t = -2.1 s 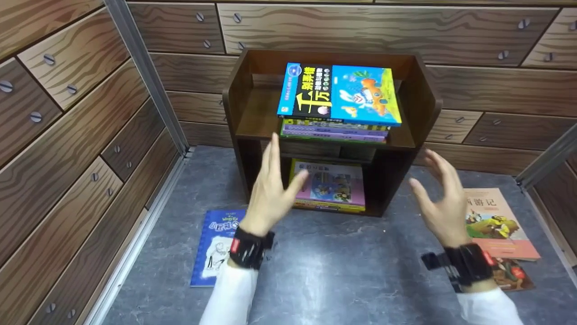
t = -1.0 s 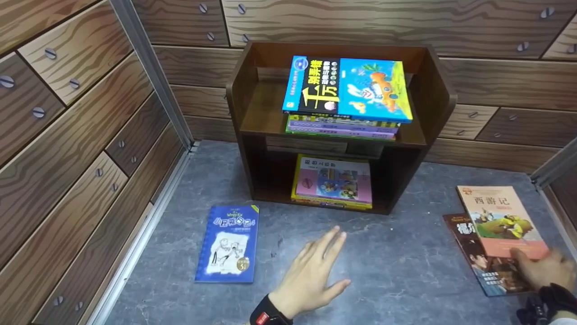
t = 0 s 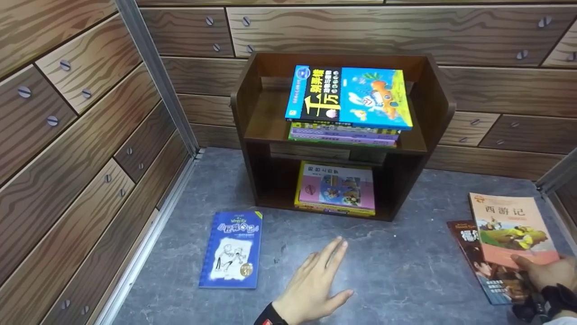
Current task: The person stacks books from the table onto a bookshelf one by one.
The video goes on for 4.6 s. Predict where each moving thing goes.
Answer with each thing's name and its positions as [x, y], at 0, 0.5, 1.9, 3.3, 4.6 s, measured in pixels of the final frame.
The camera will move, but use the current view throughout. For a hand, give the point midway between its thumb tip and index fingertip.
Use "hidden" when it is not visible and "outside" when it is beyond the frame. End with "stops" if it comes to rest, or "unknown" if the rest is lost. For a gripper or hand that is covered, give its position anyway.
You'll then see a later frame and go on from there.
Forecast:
pink Journey to the West book: [511, 230] [517, 231] [403, 255] [353, 223] [344, 201]
left hand: [357, 268] [356, 265] [348, 224] [325, 216] [325, 209]

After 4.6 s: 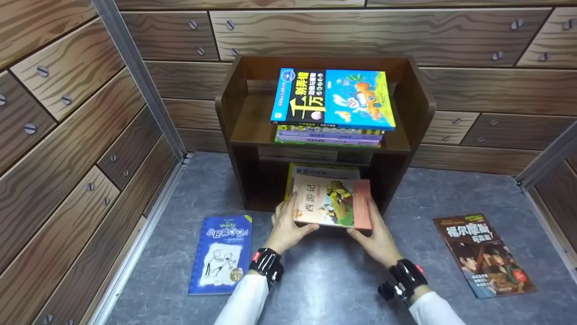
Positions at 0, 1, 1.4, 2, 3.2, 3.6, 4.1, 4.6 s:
pink Journey to the West book: [332, 202] [328, 193] [328, 190] [326, 185] stops
left hand: [314, 211] [311, 202] [311, 200] [311, 198] [307, 196] [315, 213] [331, 258] [334, 269]
right hand: [365, 216] [358, 207] [358, 204] [357, 200] [370, 206] [409, 227] [495, 256] [499, 266]

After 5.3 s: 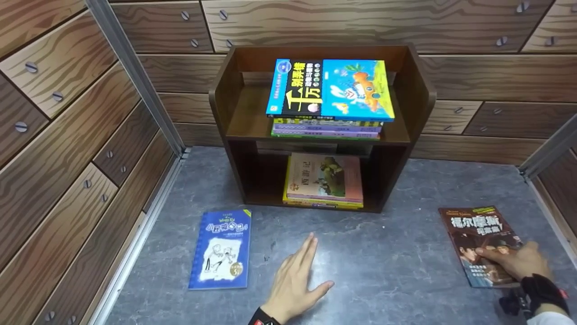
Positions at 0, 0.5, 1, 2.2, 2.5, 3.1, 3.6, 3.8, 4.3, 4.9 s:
brown Sherlock Holmes book: [486, 246] [469, 249] [426, 253] [362, 266] [357, 245] [348, 179] [346, 139] [348, 133] [340, 109] [332, 97]
left hand: [332, 261] [336, 256] [341, 247] [332, 230] [324, 220] [308, 179] [315, 150] [316, 147] [311, 129] [307, 120]
right hand: [506, 250] [502, 241] [459, 240] [382, 241] [394, 231] [407, 207] [398, 169] [400, 163] [391, 133] [378, 120]

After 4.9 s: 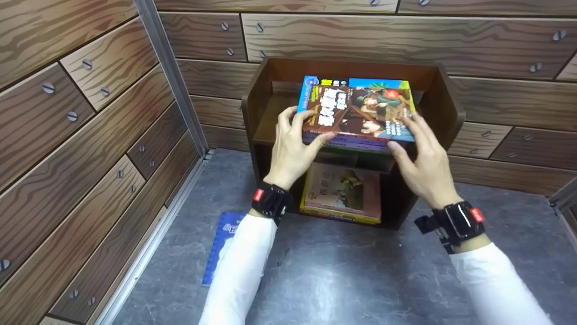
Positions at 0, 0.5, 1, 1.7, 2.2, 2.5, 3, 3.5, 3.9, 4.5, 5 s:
blue Diary of a Wimpy Kid book: [226, 246] [226, 246] [226, 246] [226, 246] [226, 246] [226, 246] [226, 246] [226, 246] [226, 246] [254, 247] [277, 248]
left hand: [331, 130] [326, 118] [326, 119] [319, 117] [316, 121] [315, 120] [299, 154] [258, 210] [236, 243] [237, 254] [256, 252]
right hand: [403, 137] [401, 128] [402, 129] [402, 129] [402, 131] [405, 130] [426, 168] [433, 245] [422, 270] [413, 274] [402, 269]

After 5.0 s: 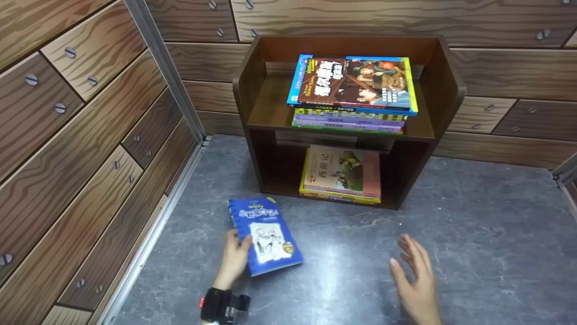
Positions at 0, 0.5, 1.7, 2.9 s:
blue Diary of a Wimpy Kid book: [264, 234] [301, 219] [342, 188] [343, 167]
left hand: [257, 236] [302, 231] [321, 198] [323, 180]
right hand: [402, 247] [375, 245] [385, 208] [380, 187]

